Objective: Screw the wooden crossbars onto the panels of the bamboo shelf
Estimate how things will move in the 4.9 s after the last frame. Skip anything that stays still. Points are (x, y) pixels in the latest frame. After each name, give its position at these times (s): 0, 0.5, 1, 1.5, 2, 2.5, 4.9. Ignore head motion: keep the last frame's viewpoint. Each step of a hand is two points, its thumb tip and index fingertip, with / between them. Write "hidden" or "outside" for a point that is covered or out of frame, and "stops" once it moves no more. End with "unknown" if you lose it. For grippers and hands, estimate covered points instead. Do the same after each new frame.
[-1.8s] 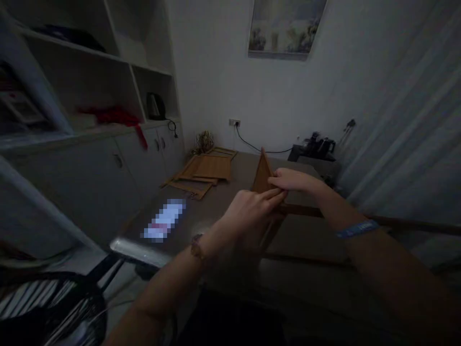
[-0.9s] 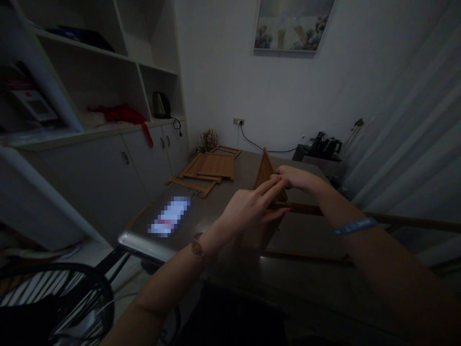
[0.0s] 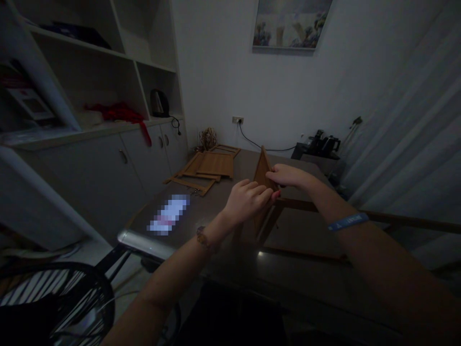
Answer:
left hand: (276, 193)/(263, 200) (277, 190)/(267, 194) (278, 192)/(276, 187) (278, 198)/(277, 188) (276, 194)/(276, 190) (276, 196)/(276, 191) (276, 204)/(280, 191)

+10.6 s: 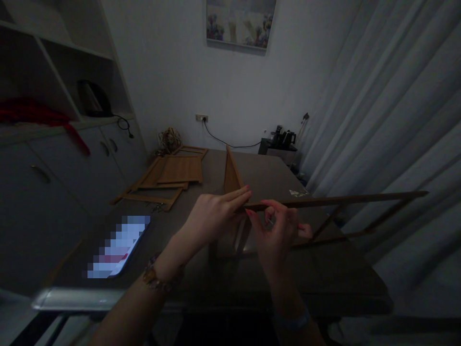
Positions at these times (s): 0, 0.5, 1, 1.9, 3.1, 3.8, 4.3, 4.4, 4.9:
right hand: (248, 209)/(264, 202) (250, 216)/(265, 205) (294, 230)/(283, 217) (282, 240)/(275, 231) (256, 235)/(244, 229) (250, 234)/(244, 222) (251, 232)/(244, 223) (248, 230)/(244, 223) (245, 223)/(246, 225)

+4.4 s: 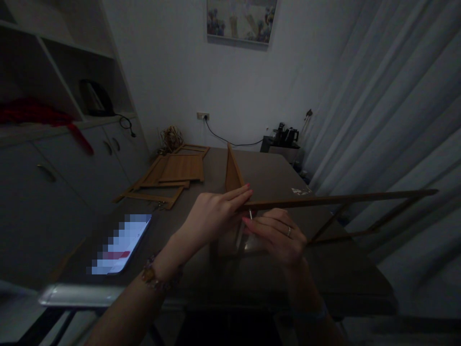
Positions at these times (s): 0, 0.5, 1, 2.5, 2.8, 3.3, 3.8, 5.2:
right hand: (248, 230)/(244, 222) (246, 222)/(246, 224) (251, 228)/(242, 217) (267, 250)/(247, 231) (258, 239)/(241, 228) (252, 241)/(246, 237) (244, 240)/(245, 234) (246, 230)/(236, 221)

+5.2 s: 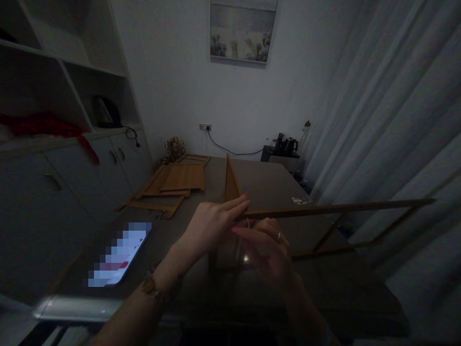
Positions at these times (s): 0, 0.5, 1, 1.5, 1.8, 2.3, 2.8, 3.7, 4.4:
right hand: (243, 240)/(234, 230) (250, 235)/(240, 244) (252, 243)/(242, 234) (254, 248)/(247, 239) (253, 245)/(246, 242) (254, 241)/(249, 235) (250, 243)/(242, 236) (248, 251)/(243, 240) (243, 240)/(245, 243)

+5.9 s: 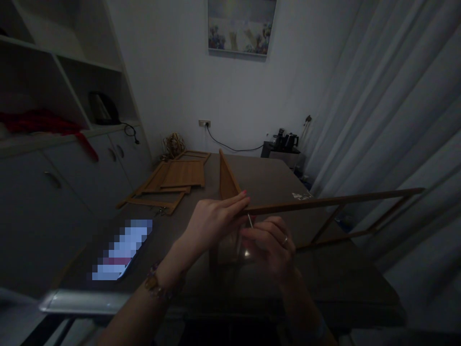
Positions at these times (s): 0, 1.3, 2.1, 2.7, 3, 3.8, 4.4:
right hand: (244, 237)/(242, 235) (255, 236)/(249, 243) (253, 239)/(251, 234) (250, 236)/(253, 247) (252, 234)/(255, 253) (257, 243)/(246, 233) (249, 246)/(245, 239)

